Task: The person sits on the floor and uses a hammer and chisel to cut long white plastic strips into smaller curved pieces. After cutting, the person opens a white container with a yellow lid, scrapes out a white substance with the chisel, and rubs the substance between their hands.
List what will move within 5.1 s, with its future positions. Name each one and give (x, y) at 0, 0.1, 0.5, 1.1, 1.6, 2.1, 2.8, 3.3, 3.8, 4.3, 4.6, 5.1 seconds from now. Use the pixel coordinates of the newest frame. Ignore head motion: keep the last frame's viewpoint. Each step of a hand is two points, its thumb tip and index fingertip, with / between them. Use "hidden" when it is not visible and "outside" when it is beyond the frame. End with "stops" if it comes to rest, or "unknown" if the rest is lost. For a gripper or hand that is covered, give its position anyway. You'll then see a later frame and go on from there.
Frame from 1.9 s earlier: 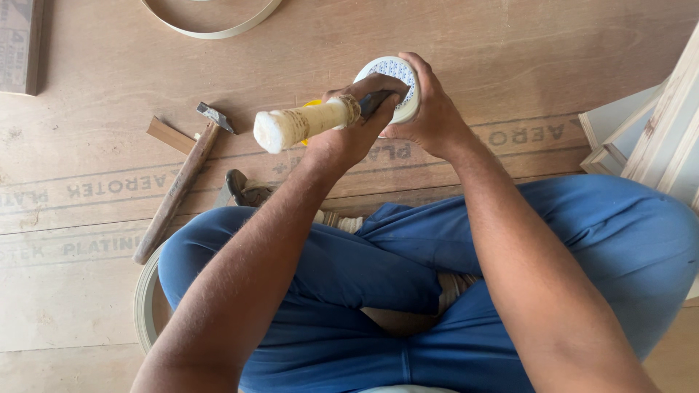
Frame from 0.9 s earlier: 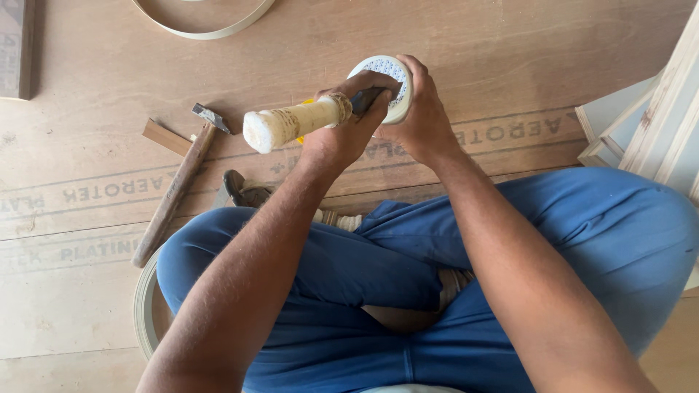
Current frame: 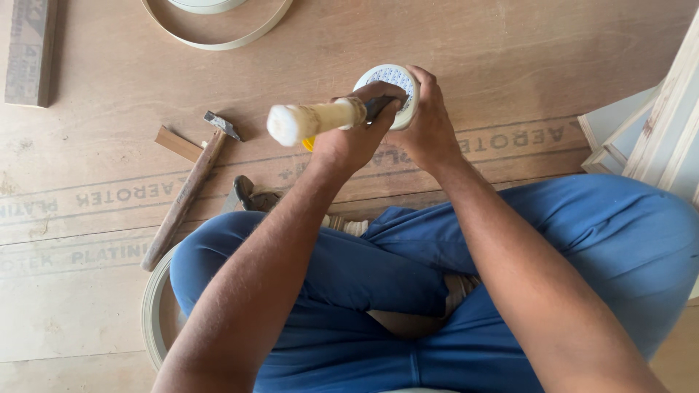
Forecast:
chisel with cream handle: (349, 112) (346, 113) (348, 115) (339, 114) (356, 118) (350, 110) (310, 68) (284, 58) (311, 21) (344, 41) stops
white plastic glue jar: (387, 103) (387, 105) (386, 102) (385, 105) (384, 102) (383, 104) (385, 107) (378, 110) (367, 116) stops
left hand: (398, 108)/(397, 96) (397, 107)/(398, 95) (399, 102)/(400, 87) (397, 103)/(395, 92) (399, 104)/(399, 92) (396, 108)/(397, 93) (379, 83)/(377, 82) (357, 60)/(360, 64) (328, 42)/(338, 54) (349, 63)/(354, 71) stops
right hand: (371, 135)/(413, 67) (372, 137)/(411, 66) (375, 136)/(407, 66) (366, 132)/(408, 74) (371, 121)/(409, 75) (379, 139)/(399, 60) (372, 139)/(402, 61) (362, 140)/(403, 67) (382, 128)/(384, 106) (384, 124)/(386, 115) (385, 125)/(389, 117) (383, 134)/(391, 120)

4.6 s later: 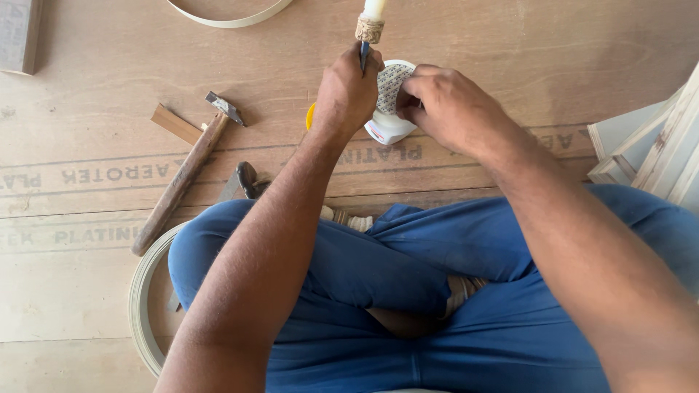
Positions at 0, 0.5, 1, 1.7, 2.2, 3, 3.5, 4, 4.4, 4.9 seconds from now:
chisel with cream handle: (369, 29) (370, 32) (371, 33) (371, 33) (373, 26) (380, 62) (354, 104) (361, 112) (370, 111) (356, 98)
white plastic glue jar: (391, 105) (391, 105) (391, 105) (391, 105) (391, 105) (410, 109) (408, 106) (405, 100) (401, 97) (400, 95)
small white scrap of seal: hidden hidden hidden (435, 78) hidden hidden (519, 139) stops
left hand: (372, 52)/(375, 61) (372, 54)/(372, 60) (374, 53)/(373, 61) (372, 57)/(375, 64) (377, 44)/(378, 55) (421, 74)/(422, 64) (409, 101)/(414, 94) (415, 104)/(415, 95) (411, 109)/(410, 99) (411, 88)/(415, 77)
right hand: (404, 116)/(408, 108) (401, 126)/(410, 111) (400, 129)/(404, 102) (442, 70)/(444, 68) (495, 94)/(500, 95) (402, 147)/(415, 49) (391, 145)/(399, 56) (395, 143)/(401, 56) (386, 133)/(401, 57) (378, 131)/(404, 53)

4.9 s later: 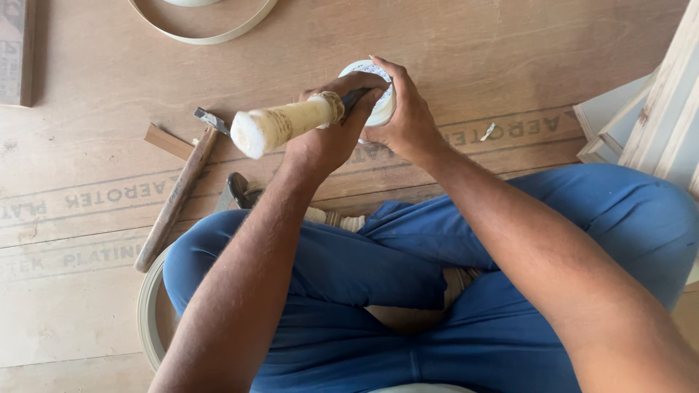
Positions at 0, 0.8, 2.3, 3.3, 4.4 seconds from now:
chisel with cream handle: (327, 108) (346, 112) (335, 112) (341, 114) (334, 107)
right hand: (358, 136)/(377, 58) (353, 133)/(383, 63) (356, 136)/(371, 61) (358, 127)/(381, 64) (362, 130)/(389, 52)

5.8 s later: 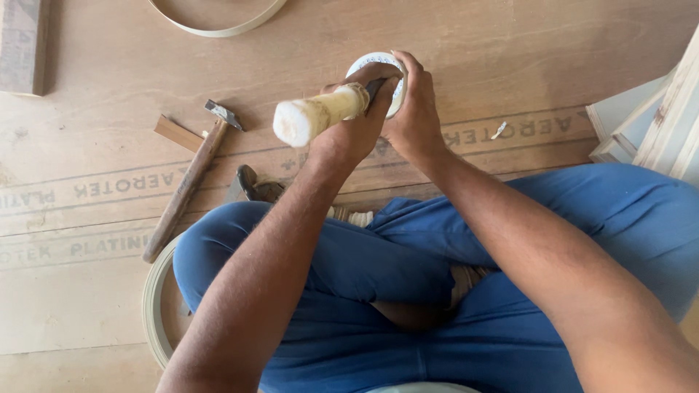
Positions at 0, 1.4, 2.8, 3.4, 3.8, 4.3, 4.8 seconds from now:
chisel with cream handle: (353, 99) (309, 75) (285, 45) (287, 45) (287, 43) (291, 36) (276, 31)
left hand: (396, 82)/(394, 70) (371, 54)/(373, 49) (342, 20)/(343, 14) (346, 21)/(346, 16) (346, 16)/(346, 14) (343, 17)/(342, 15) (325, 13)/(328, 17)
right hand: (365, 111)/(400, 48) (363, 114)/(399, 46) (365, 92)/(371, 57) (379, 71)/(384, 41) (390, 57)/(393, 49) stops

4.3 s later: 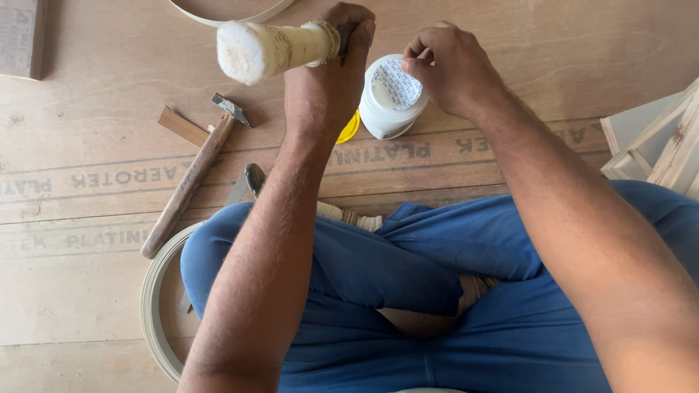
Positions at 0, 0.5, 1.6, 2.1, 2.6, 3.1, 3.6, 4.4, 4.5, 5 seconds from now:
chisel with cream handle: (322, 40) (304, 33) (297, 22) (295, 15) (325, 32) (335, 8) (341, 30) (345, 48) stops
round printed foil seal: (398, 82) (398, 78) (404, 65) (402, 63) (411, 61) (410, 59) (410, 58) (402, 63) (403, 64) (418, 47)
left hand: (370, 23)/(368, 21) (350, 18)/(351, 22) (337, 10)/(339, 15) (325, 8)/(331, 26) (342, 24)/(337, 27) (338, 43)/(322, 55) (338, 63)/(326, 45) (409, 118)/(368, 56) stops
right hand: (403, 64)/(412, 64) (406, 61)/(412, 60) (422, 51)/(418, 52) (411, 57)/(413, 52) (422, 53)/(423, 54) (420, 49)/(418, 48) (418, 48)/(419, 50) (406, 57)/(420, 56) (408, 59)/(422, 58) (427, 32)/(436, 39)

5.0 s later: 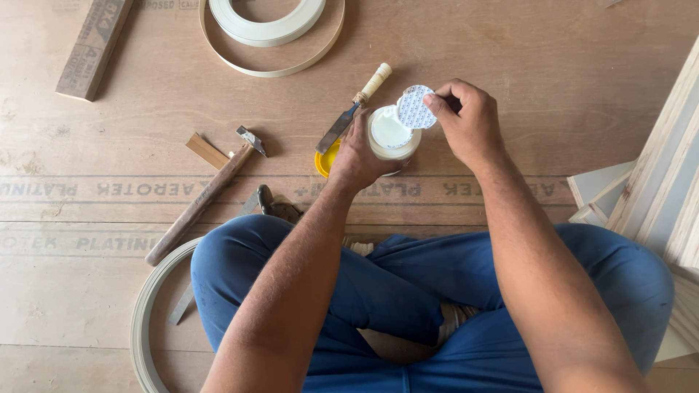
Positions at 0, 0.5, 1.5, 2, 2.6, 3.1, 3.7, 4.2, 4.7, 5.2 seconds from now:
round printed foil seal: (417, 107) (410, 109) (399, 115) (400, 115) (404, 108) (406, 102) (406, 106) (404, 104) (395, 98) (392, 98)
right hand: (425, 97)/(432, 103) (417, 106)/(428, 79) (408, 135)/(412, 117) (414, 124)/(423, 126) (416, 114)/(426, 116) (418, 104)/(428, 107) (418, 108)/(420, 106) (418, 103)/(418, 102) (405, 91)/(401, 93) (403, 87)/(400, 90)

